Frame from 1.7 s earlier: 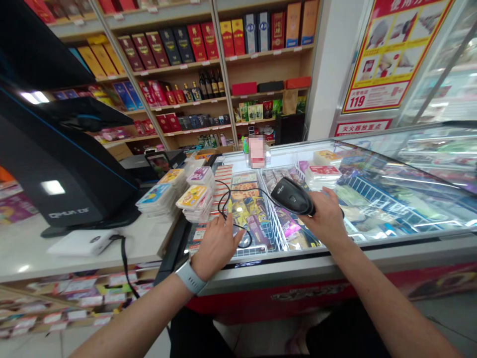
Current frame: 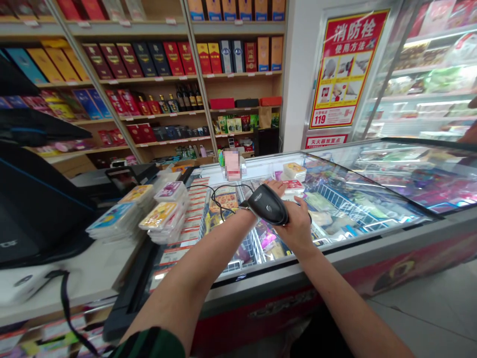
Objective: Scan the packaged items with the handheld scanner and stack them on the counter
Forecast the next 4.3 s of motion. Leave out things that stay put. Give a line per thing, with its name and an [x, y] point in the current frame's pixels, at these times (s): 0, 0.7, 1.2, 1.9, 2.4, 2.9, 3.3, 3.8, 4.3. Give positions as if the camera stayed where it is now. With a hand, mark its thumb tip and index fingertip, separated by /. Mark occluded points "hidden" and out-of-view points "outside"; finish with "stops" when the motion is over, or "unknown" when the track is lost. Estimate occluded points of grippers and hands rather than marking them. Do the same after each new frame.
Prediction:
black handheld barcode scanner: [268, 206] [266, 207] [260, 211] [259, 214] [260, 213] [258, 213] [262, 210] stops
clear box with red label: [293, 185] [228, 198] [229, 196] [227, 197] [216, 198] [204, 200] [195, 201] stops
left hand: [283, 193]/[288, 187] [221, 202]/[226, 201] [221, 203]/[224, 200] [219, 203]/[222, 200] [204, 206]/[202, 208] [209, 206]/[207, 203] [257, 204]/[260, 185] [278, 198]/[285, 190] [259, 200]/[264, 195]
right hand: [271, 215]/[275, 213] [268, 218]/[273, 213] [265, 222]/[267, 215] [264, 224]/[265, 216] [265, 223]/[266, 216] [265, 223]/[267, 216] [266, 220]/[269, 213] stops

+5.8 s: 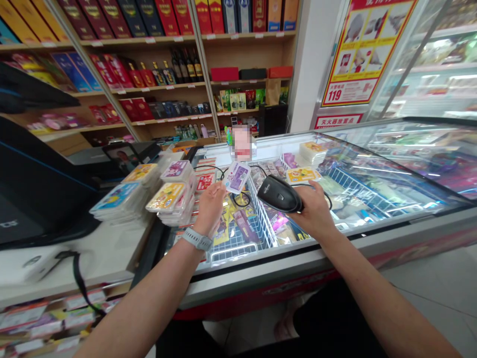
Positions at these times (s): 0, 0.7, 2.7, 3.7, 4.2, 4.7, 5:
clear box with purple label: [238, 177] [237, 177] [207, 179] stops
clear box with yellow label: [302, 175] [302, 175] [305, 176] [268, 173] [245, 172] [240, 178] [240, 177]
left hand: [229, 186]/[233, 183] [225, 184]/[229, 182] [293, 171]/[295, 168] unknown

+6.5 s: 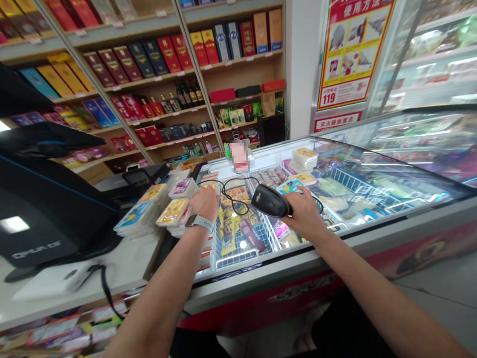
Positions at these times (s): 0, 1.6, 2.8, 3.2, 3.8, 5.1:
clear box with blue label: [289, 187] [282, 186] [250, 194] [249, 194] [236, 184] [210, 180]
left hand: [222, 194]/[215, 192] [281, 195]/[279, 197] [259, 199]/[260, 196] [254, 198]/[254, 191] [227, 187]/[236, 187] [216, 186]/[210, 179]

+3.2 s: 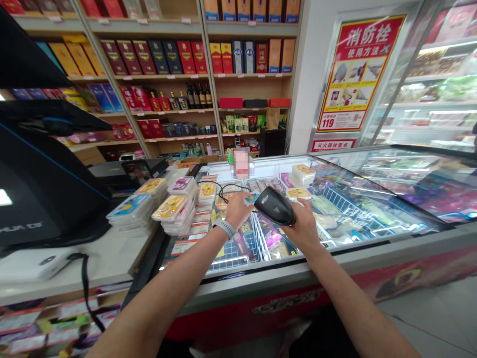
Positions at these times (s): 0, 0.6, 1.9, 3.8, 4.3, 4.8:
clear box with blue label: [249, 200] [238, 189] [213, 182] [208, 188] stops
clear box with yellow label: [298, 194] [298, 194] [298, 194] hidden [262, 190] [238, 192]
left hand: [251, 205]/[252, 198] [229, 190]/[236, 192] [218, 188]/[212, 180] unknown

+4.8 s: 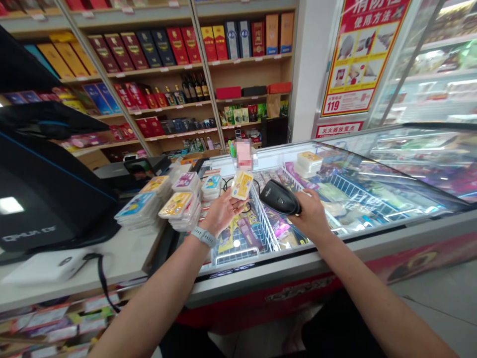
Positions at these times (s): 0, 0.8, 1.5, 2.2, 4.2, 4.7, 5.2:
clear box with yellow label: [242, 185] [242, 186] [242, 187] [243, 185] [210, 179] stops
clear box with yellow label: [310, 157] [310, 157] [310, 157] [310, 157] hidden hidden [288, 166]
small stack of clear boxes: [309, 165] [309, 165] [309, 165] [309, 165] hidden hidden [287, 175]

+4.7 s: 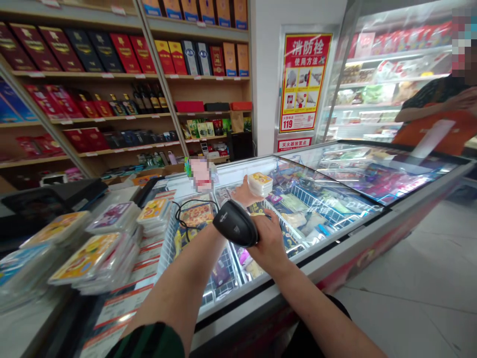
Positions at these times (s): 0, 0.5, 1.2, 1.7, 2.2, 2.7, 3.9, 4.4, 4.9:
clear box with yellow label: hidden [239, 191] [233, 194] [190, 210] [182, 214] [177, 215] [151, 214] [143, 210] [140, 213]
right hand: [246, 233]/[245, 227] [243, 235]/[245, 229] [243, 234]/[246, 229] [244, 236]/[245, 228] [238, 241]/[243, 233] stops

